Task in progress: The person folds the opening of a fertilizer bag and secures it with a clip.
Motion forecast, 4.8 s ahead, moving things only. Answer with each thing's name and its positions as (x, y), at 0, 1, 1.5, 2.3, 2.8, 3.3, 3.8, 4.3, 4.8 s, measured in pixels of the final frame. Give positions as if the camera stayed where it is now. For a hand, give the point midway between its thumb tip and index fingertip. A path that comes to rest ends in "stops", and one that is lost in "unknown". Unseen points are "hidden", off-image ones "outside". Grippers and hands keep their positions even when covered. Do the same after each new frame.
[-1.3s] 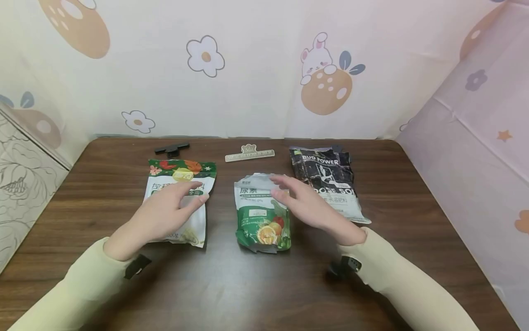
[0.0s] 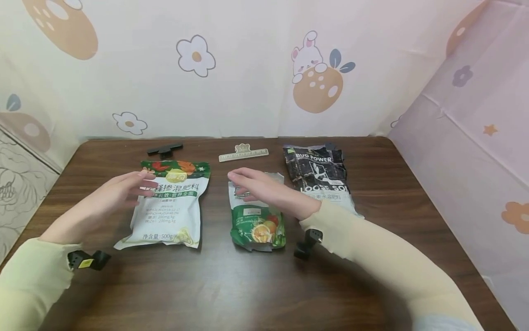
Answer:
left hand: (157, 175) (136, 176) (138, 177) (149, 178) (143, 181) (141, 176) (137, 175) (132, 172) (130, 169)
right hand: (235, 175) (212, 178) (210, 181) (203, 182) (204, 187) (207, 187) (209, 185) (209, 180) (209, 176)

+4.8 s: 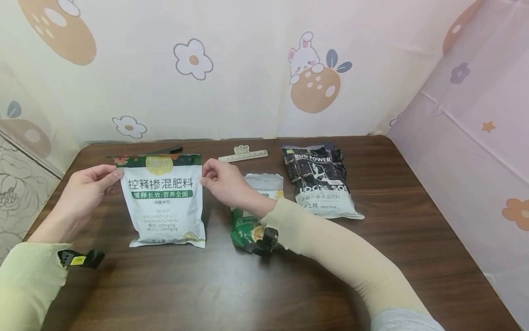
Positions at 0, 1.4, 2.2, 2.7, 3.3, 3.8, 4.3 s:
white fertilizer bag with green top: (164, 201) (162, 189) stops
left hand: (129, 172) (119, 160) (119, 162) (105, 152) (120, 156) stops
right hand: (208, 178) (204, 168) (201, 169) (201, 171) (202, 171) (202, 168) (189, 141)

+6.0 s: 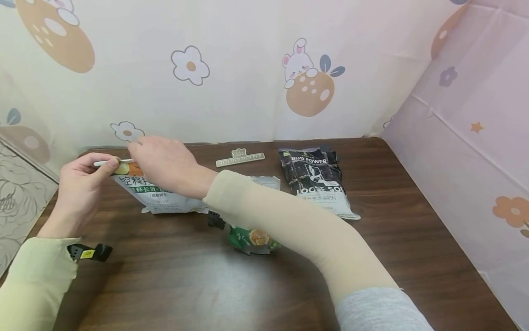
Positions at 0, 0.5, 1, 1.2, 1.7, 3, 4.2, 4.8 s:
left hand: (125, 159) (123, 160) (124, 162) (124, 161) (125, 163) (106, 157) (162, 155) (178, 155)
right hand: (146, 165) (150, 166) (161, 168) (163, 167) (173, 170) (185, 172) (183, 173) (185, 168)

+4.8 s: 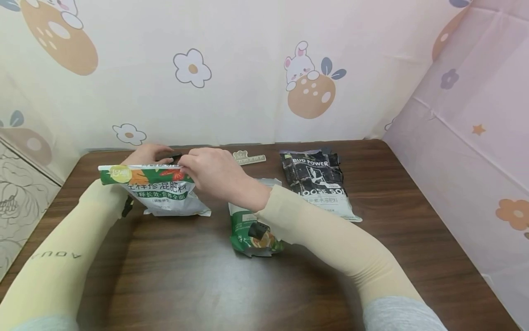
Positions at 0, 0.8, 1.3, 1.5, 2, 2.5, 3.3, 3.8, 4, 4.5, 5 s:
black bag clip: (169, 158) (170, 160) (171, 161) (170, 162) (165, 162) (146, 155) (120, 143) (118, 132) (125, 130) (131, 133) (139, 147)
left hand: (179, 157) (177, 168) (174, 169) (173, 168) (170, 169) (150, 151) (127, 137) (123, 127) (126, 127) (129, 124) (145, 139)

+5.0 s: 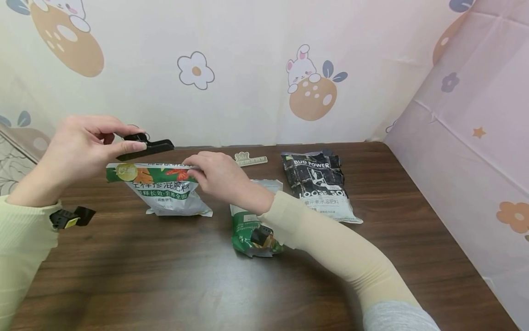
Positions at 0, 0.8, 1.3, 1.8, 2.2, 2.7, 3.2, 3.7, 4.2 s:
black bag clip: (144, 147) (150, 160) (152, 166) (152, 167) (151, 165) (149, 168) (147, 168) (150, 164) (151, 162)
left hand: (149, 139) (161, 156) (164, 162) (163, 164) (156, 164) (142, 178) (155, 194) (155, 192) (154, 189)
right hand: (192, 169) (192, 169) (193, 171) (193, 171) (193, 171) (194, 181) (195, 189) (196, 183) (197, 181)

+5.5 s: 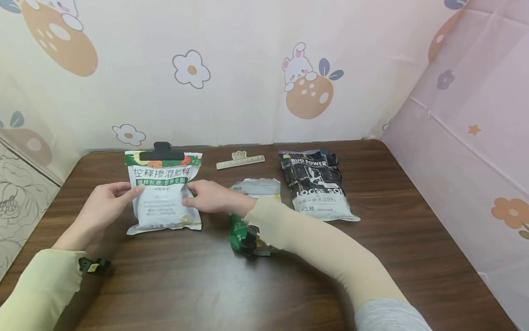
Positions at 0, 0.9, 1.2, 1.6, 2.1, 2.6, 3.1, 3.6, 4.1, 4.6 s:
black bag clip: (162, 153) (166, 163) stops
left hand: (145, 188) (143, 194) (142, 195) (138, 183) (150, 173) (184, 172) (213, 175) (233, 176) (237, 184) (238, 189)
right hand: (189, 195) (189, 197) (190, 197) (192, 195) (198, 188) (225, 180) (256, 173) (280, 171) (291, 169) (286, 181)

